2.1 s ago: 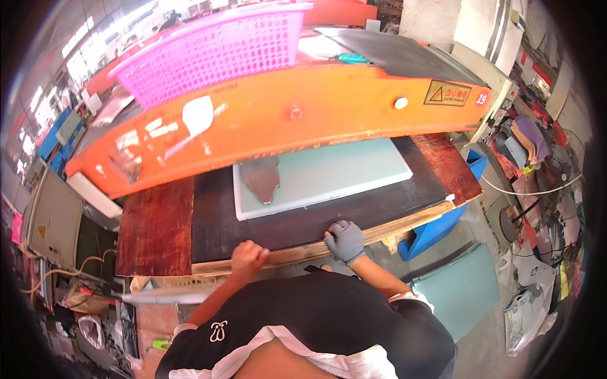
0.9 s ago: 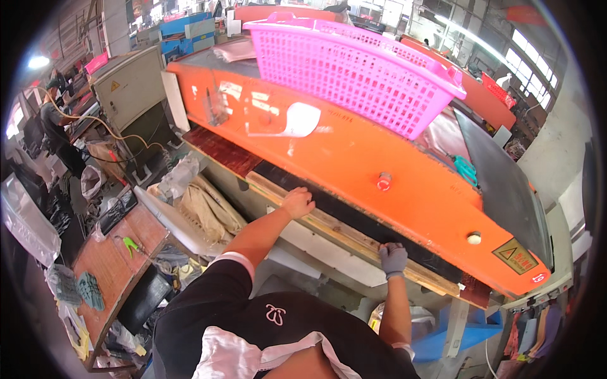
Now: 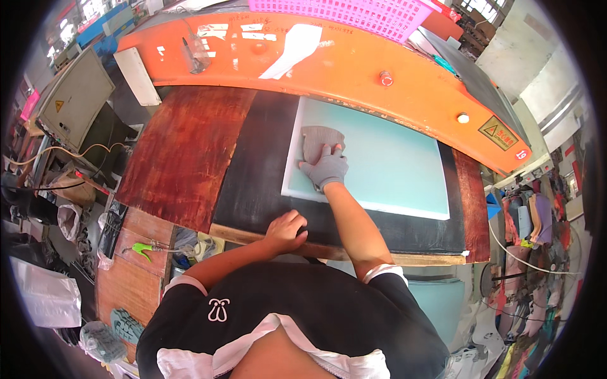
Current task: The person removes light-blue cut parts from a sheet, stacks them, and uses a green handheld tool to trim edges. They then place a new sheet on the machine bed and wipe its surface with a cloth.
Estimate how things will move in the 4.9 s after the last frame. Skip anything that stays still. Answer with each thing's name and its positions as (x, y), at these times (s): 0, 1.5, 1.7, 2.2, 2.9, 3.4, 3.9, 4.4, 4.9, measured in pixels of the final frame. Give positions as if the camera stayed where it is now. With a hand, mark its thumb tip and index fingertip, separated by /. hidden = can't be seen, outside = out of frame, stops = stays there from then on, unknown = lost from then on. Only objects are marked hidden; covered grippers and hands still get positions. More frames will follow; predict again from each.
grey metal cutting die: (322, 147) (361, 187) (361, 178) (366, 121) hidden hidden (364, 132) (359, 172) (393, 186)
wooden sliding press bed with black mat: (313, 180) (321, 207) (321, 202) (356, 158) (376, 138) (385, 141) (358, 167) (348, 197) (348, 197)
light-blue sheet: (370, 159) (370, 159) (370, 159) (411, 126) hidden hidden (387, 143) (379, 177) (379, 177)
left hand: (304, 234)/(302, 225) (293, 241)/(298, 224) (282, 253)/(281, 251) (330, 189)/(323, 186) (324, 128)/(318, 127) (323, 128)/(314, 128) (329, 204)/(318, 203) (327, 231)/(331, 213) (323, 237)/(330, 220)
right hand: (303, 165)/(330, 148) (370, 206)/(384, 195) (372, 257)/(377, 256) (379, 178)/(380, 181) (385, 144)/(389, 148) (383, 146)/(386, 149) (384, 180)/(397, 169) (340, 180)/(365, 164) (384, 189)/(398, 175)

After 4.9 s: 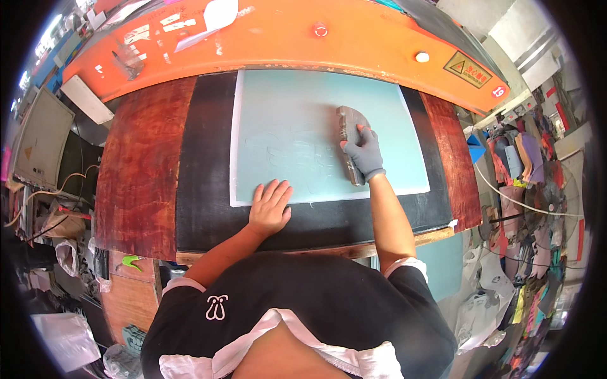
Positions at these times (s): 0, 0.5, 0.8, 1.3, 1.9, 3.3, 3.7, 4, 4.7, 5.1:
grey metal cutting die: (353, 140) (356, 145) (356, 146) (357, 136) (341, 76) (345, 82) (350, 112) (356, 136) (394, 148) (393, 150)
wooden sliding press bed with black mat: (289, 161) (289, 161) (289, 161) (306, 159) (320, 103) (316, 123) (302, 146) (311, 164) stops
light-blue sheet: (324, 135) (324, 135) (324, 135) (324, 135) (336, 74) (334, 87) (332, 132) stops
left hand: (287, 209)/(290, 190) (285, 208)/(289, 189) (285, 208)/(289, 189) (284, 190)/(288, 172) (301, 126)/(294, 125) (302, 142)/(293, 145) (313, 197)/(310, 192) (322, 201)/(326, 181) (315, 212)/(321, 194) (315, 211)/(321, 194)
right hand: (343, 145)/(357, 128) (341, 158)/(358, 135) (340, 158)/(360, 136) (377, 209)/(385, 205) (394, 90)/(390, 94) (371, 138)/(376, 140) (335, 128)/(356, 113) (341, 146)/(359, 125) (377, 158)/(393, 140) (406, 157)/(413, 154)

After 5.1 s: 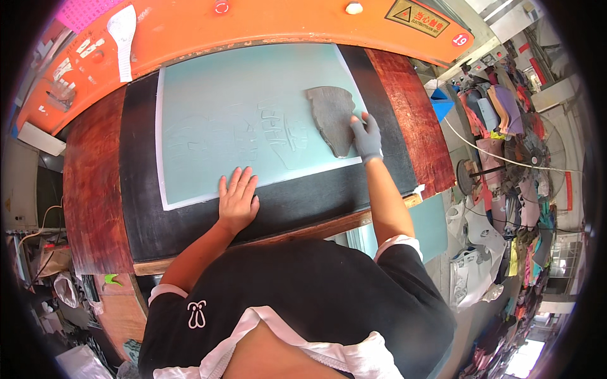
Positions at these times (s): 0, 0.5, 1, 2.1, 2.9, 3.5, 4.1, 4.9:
grey metal cutting die: (333, 117) (332, 112) (314, 62) hidden (304, 69) (336, 121) (403, 155) (405, 159)
wooden sliding press bed with black mat: (256, 152) (251, 149) (245, 112) (236, 81) (223, 124) (210, 158) stops
light-blue sheet: (256, 118) (256, 118) (249, 78) hidden (240, 85) (245, 124) (258, 129) (254, 125)
left hand: (253, 198)/(255, 179) (258, 194)/(263, 175) (242, 134)/(246, 116) (228, 79)/(220, 81) (252, 180)/(244, 180) (245, 206)/(233, 181) (201, 204)/(178, 195) (194, 198)/(200, 201)
right hand: (351, 121)/(361, 116) (329, 204)/(334, 201) (311, 139)/(314, 139) (293, 77)/(297, 66) (323, 116)/(333, 109) (325, 134)/(349, 111) (396, 155)/(410, 146) (376, 143)/(382, 149)

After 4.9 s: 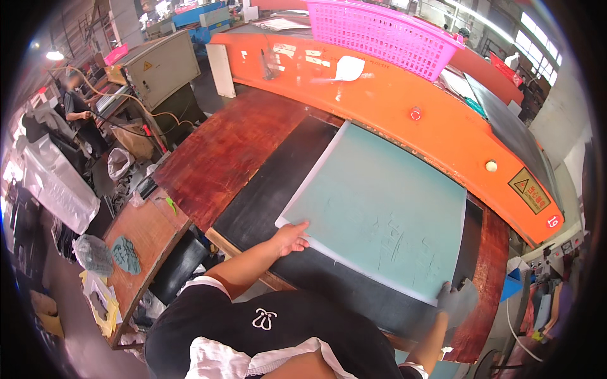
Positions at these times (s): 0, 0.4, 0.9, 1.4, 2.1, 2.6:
grey metal cutting die: (462, 302) (460, 300) (440, 287) stops
light-blue sheet: (384, 210) (375, 217) (373, 214) (367, 213) (373, 217) (371, 218)
light-blue slotted cut parts: hidden hidden (314, 213) (404, 149) (340, 239) (399, 192)
left hand: (307, 222)/(307, 228) (293, 239)/(299, 246) (293, 232)/(308, 237) (299, 237)/(310, 248) (329, 256)/(341, 263) (326, 255)/(337, 264)
right hand: (449, 283)/(449, 291) (437, 307)/(450, 306) (296, 241)/(304, 220) (421, 137)/(415, 142) (339, 257)/(342, 248) (426, 182)/(418, 188)

